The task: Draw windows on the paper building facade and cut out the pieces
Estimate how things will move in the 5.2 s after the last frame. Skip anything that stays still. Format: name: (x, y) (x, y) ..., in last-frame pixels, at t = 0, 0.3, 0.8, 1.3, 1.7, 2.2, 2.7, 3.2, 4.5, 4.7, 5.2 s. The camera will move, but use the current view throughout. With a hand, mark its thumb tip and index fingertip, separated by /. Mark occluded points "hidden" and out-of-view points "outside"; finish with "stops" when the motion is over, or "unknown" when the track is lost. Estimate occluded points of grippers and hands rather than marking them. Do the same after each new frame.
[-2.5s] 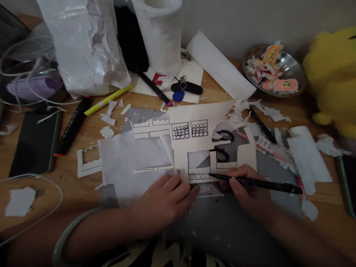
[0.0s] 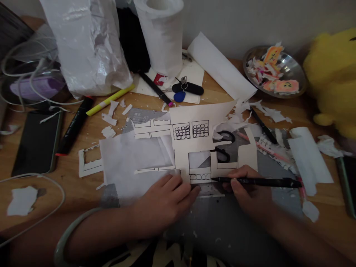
black drawing pen: (257, 182) (258, 182) (255, 182) (257, 177) (256, 180) (256, 179) (255, 181) (255, 181) (251, 184) stops
left hand: (188, 201)/(200, 188) (188, 201)/(200, 187) (188, 200)/(200, 187) (186, 203)/(199, 192) (187, 203)/(199, 192) (186, 204)/(199, 193) (187, 204)/(199, 194) (187, 204)/(199, 193) stops

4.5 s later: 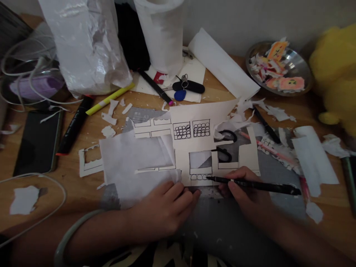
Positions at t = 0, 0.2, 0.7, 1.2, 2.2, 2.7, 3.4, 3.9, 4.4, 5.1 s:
black drawing pen: (254, 185) (254, 186) (254, 187) (237, 197) (239, 201) (256, 201) (275, 214) (239, 212) (238, 208) (238, 208)
left hand: (187, 209)/(199, 195) (187, 208)/(198, 195) (189, 207)/(199, 195) (191, 209)/(199, 195) (191, 207)/(197, 195) (191, 208)/(199, 194) (189, 207)/(200, 194) (190, 210)/(197, 201) stops
right hand: (227, 181)/(228, 182) (226, 182)/(227, 183) (227, 184)/(227, 184) (216, 193)/(213, 191) (217, 195)/(211, 194) (228, 192)/(227, 195) (233, 196)/(234, 195) (212, 197)/(214, 198) (211, 194)/(213, 195) (210, 192)/(212, 194)

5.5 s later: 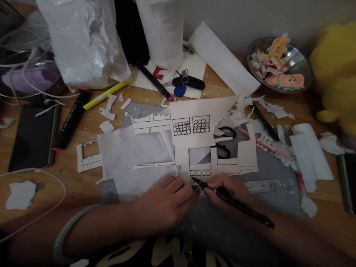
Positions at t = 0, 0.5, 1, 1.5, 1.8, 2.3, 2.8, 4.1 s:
black drawing pen: (233, 201) (233, 203) (239, 202) (241, 202) (240, 201) (237, 200) (237, 200) (244, 199)
right hand: (207, 189)/(208, 190) (207, 192)/(209, 194) (210, 193)/(215, 196) (211, 190)/(216, 194) (210, 189)/(215, 192) (209, 190)/(212, 190) (209, 189)/(211, 190) (213, 185)/(219, 191)

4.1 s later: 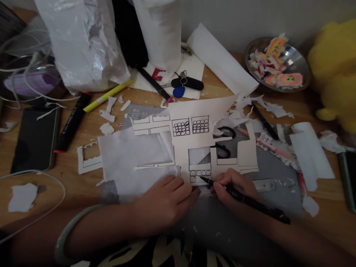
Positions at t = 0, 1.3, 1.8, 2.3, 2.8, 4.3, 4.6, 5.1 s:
black drawing pen: (245, 199) (246, 200) (250, 198) (246, 199) (254, 197) stops
right hand: (213, 185)/(220, 191) (215, 186)/(225, 194) (218, 183)/(227, 192) (214, 184)/(223, 191) (220, 180)/(229, 189) (223, 182)/(232, 191) (223, 180)/(233, 190) (221, 179)/(231, 188)

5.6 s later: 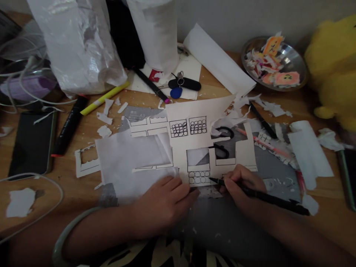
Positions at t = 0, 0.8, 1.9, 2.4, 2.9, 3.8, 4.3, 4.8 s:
black drawing pen: (259, 195) (256, 194) (256, 190) (254, 183) (258, 195) (261, 198) stops
left hand: (189, 203)/(199, 192) (189, 203)/(199, 192) (188, 202)/(198, 193) (192, 206)/(197, 196) (189, 212)/(195, 203) (185, 209)/(194, 202) (184, 209)/(195, 201) (184, 210)/(198, 200)
right hand: (224, 177)/(233, 189) (224, 180)/(234, 189) (222, 175)/(231, 185) (222, 170)/(232, 178) (226, 180)/(235, 189) (225, 180)/(234, 190) stops

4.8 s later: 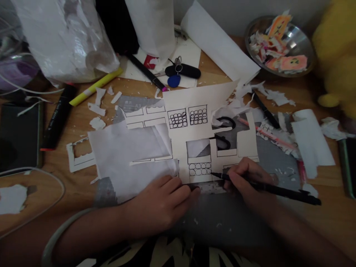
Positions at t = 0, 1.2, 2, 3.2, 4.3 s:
black drawing pen: (266, 188) (264, 187) (264, 190) (263, 190) (236, 193)
left hand: (186, 202)/(199, 192) (188, 210)/(189, 204) (188, 212)/(191, 206) (187, 211)/(191, 204) (188, 211)/(187, 206)
right hand: (229, 171)/(238, 183) (227, 171)/(235, 180) (228, 174)/(236, 182) (225, 175)/(233, 182) (214, 194)/(207, 190)

